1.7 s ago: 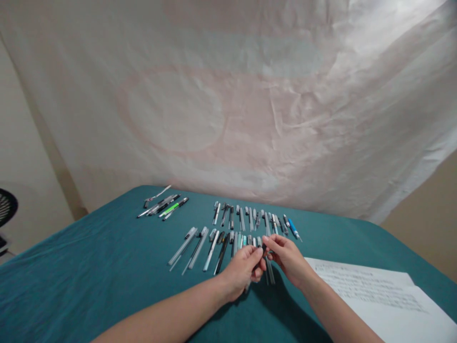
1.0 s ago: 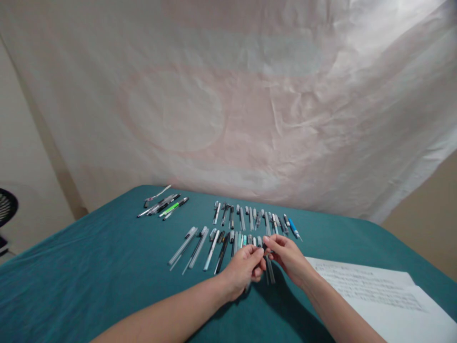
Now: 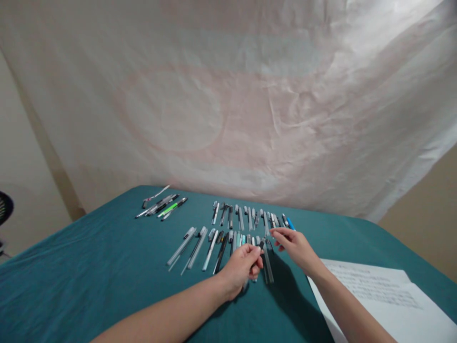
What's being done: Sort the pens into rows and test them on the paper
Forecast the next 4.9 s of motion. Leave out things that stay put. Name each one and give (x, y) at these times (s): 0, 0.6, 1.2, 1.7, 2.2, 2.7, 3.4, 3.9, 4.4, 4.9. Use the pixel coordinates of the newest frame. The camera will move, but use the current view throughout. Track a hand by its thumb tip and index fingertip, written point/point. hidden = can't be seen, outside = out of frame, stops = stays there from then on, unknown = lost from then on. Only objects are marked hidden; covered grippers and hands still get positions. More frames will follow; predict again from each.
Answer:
dark clear pen barrel: (253, 267) (253, 268) (253, 267) (255, 271) (252, 274) (255, 255) (285, 267) stops
thin ink refill: hidden hidden (264, 245) (281, 239) (281, 270) stops
left hand: (262, 248)/(260, 254) (261, 247)/(259, 255) (262, 247)/(259, 255) (270, 258)/(267, 264) (260, 247)/(260, 254) (254, 240)/(259, 244) (251, 237)/(256, 239) (251, 233)/(254, 233) (195, 203)/(194, 200) unknown
right hand: (275, 235)/(269, 234) (275, 252)/(273, 251) (267, 236)/(265, 246) (299, 217)/(295, 221) (273, 240)/(276, 248) (262, 247)/(261, 254) (280, 256)/(283, 260) (277, 253)/(282, 263) (278, 253)/(285, 265) (295, 263)/(296, 269)

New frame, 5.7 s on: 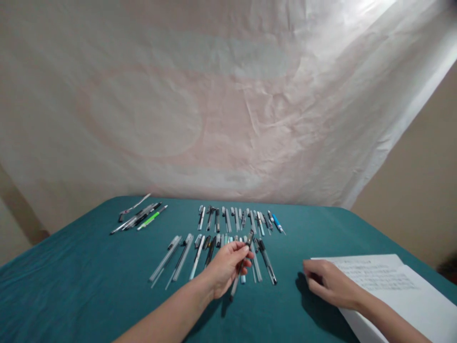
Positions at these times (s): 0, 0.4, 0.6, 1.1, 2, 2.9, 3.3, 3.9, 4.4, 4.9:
clear pen with black grip: (241, 267) (247, 277) (238, 271) (237, 272) (235, 284) (236, 280) (240, 280) stops
small pen cap: (251, 236) (253, 242) (248, 240) (245, 243) (265, 239) (267, 245) stops
left hand: (251, 249)/(249, 251) (255, 248)/(256, 254) (246, 241)/(252, 253) (247, 246)/(247, 259) (244, 249)/(246, 253) (240, 244)/(244, 250) (253, 253)/(253, 257) (248, 247)/(253, 259) stops
right hand: (307, 276)/(313, 285) (255, 230)/(252, 240) (248, 233)/(248, 243) (247, 240)/(250, 252) (264, 236)/(267, 237) (259, 236)/(260, 241) (248, 240)/(252, 251) (250, 240)/(252, 248) (250, 242)/(252, 248) (260, 229)/(255, 229)

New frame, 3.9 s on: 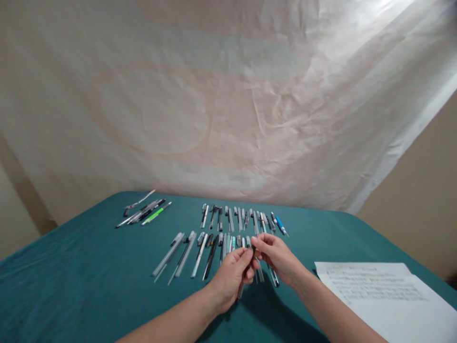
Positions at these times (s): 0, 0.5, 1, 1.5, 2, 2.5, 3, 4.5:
clear pen with black grip: (246, 275) (246, 275) (245, 276) (245, 277) (244, 277) (247, 278) (248, 285) (290, 261)
thin ink refill: hidden hidden hidden hidden hidden (257, 247) (282, 265) (280, 273)
left hand: (253, 247)/(258, 259) (252, 248)/(257, 260) (253, 249)/(259, 258) (252, 250)/(258, 258) (253, 250)/(258, 258) (255, 252)/(258, 262) (260, 261)/(262, 268) (247, 246)/(247, 243)
right hand: (255, 240)/(257, 248) (255, 242)/(256, 248) (266, 230)/(260, 230) (275, 253)/(272, 249) (274, 250)/(275, 249) (259, 237)/(257, 244) (278, 234)/(281, 241) (283, 252)/(283, 246)

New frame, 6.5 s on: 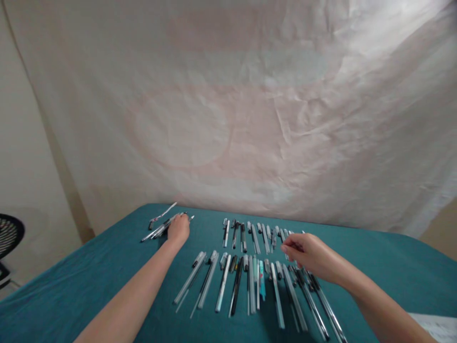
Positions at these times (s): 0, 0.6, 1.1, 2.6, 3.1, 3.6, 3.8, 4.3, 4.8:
green pen: hidden (254, 234) (257, 239) (257, 253) (256, 252) (254, 254) stops
right hand: (285, 249)/(288, 257) (264, 221)/(267, 232) (267, 220)/(273, 234) (268, 228)/(268, 235) (268, 225)/(269, 236) (269, 228)/(263, 233) (268, 228)/(264, 236) (269, 230)/(265, 233) (267, 228)/(269, 238)

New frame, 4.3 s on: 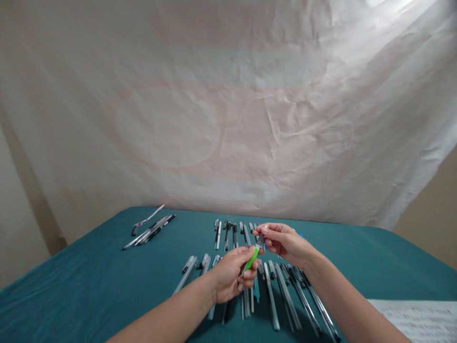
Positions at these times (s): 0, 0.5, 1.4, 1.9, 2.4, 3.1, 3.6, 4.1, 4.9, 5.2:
green pen: (251, 261) (251, 260) (249, 272) (248, 279) (252, 281) (254, 285) (286, 315) outside outside outside
gray pen grip tip: (261, 240) (262, 237) (264, 233) (275, 220) (284, 233) (306, 258) (318, 272) (321, 275) stops
left hand: (255, 248)/(262, 254) (256, 247)/(257, 253) (257, 252)/(265, 252) (259, 253)/(261, 261) (264, 254)/(264, 260) (264, 256)/(265, 260) (294, 280)/(297, 287) (313, 298)/(317, 309) (320, 309)/(319, 322) (317, 307)/(319, 322)
right hand: (263, 231)/(259, 234) (261, 229)/(262, 238) (269, 226)/(261, 223) (280, 215)/(274, 212) (282, 236)/(277, 236) (302, 256)/(303, 258) (315, 265)/(313, 261) (320, 266)/(316, 258) (318, 272)/(315, 280) (326, 273)/(327, 268)

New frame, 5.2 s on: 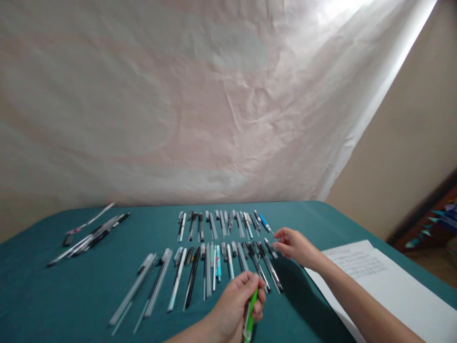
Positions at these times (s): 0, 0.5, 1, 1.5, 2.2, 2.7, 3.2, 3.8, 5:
green pen: (251, 313) (252, 312) (252, 311) (254, 311) (257, 301) (257, 275) (279, 241) (283, 257) (279, 262)
short ink refill: hidden hidden (259, 269) (276, 245) (283, 262) (284, 265) (286, 269) stops
black and silver pen: (107, 230) (107, 230) (107, 230) (107, 230) (107, 230) (107, 230) (107, 230) (107, 230) (120, 220)
left hand: (260, 275)/(262, 287) (260, 275)/(263, 287) (260, 274)/(262, 286) (262, 278)/(268, 280) (261, 275)/(261, 267) (250, 263)/(249, 258) (238, 249)/(237, 241) (172, 201)/(172, 196) (126, 217)/(123, 217)
right hand: (273, 245)/(274, 241) (276, 249)/(277, 250) (274, 245)/(275, 251) (277, 229)/(276, 238) (277, 248)/(274, 244) (264, 260)/(267, 269) (276, 245)/(282, 251) (279, 245)/(283, 249) (268, 246)/(271, 253)

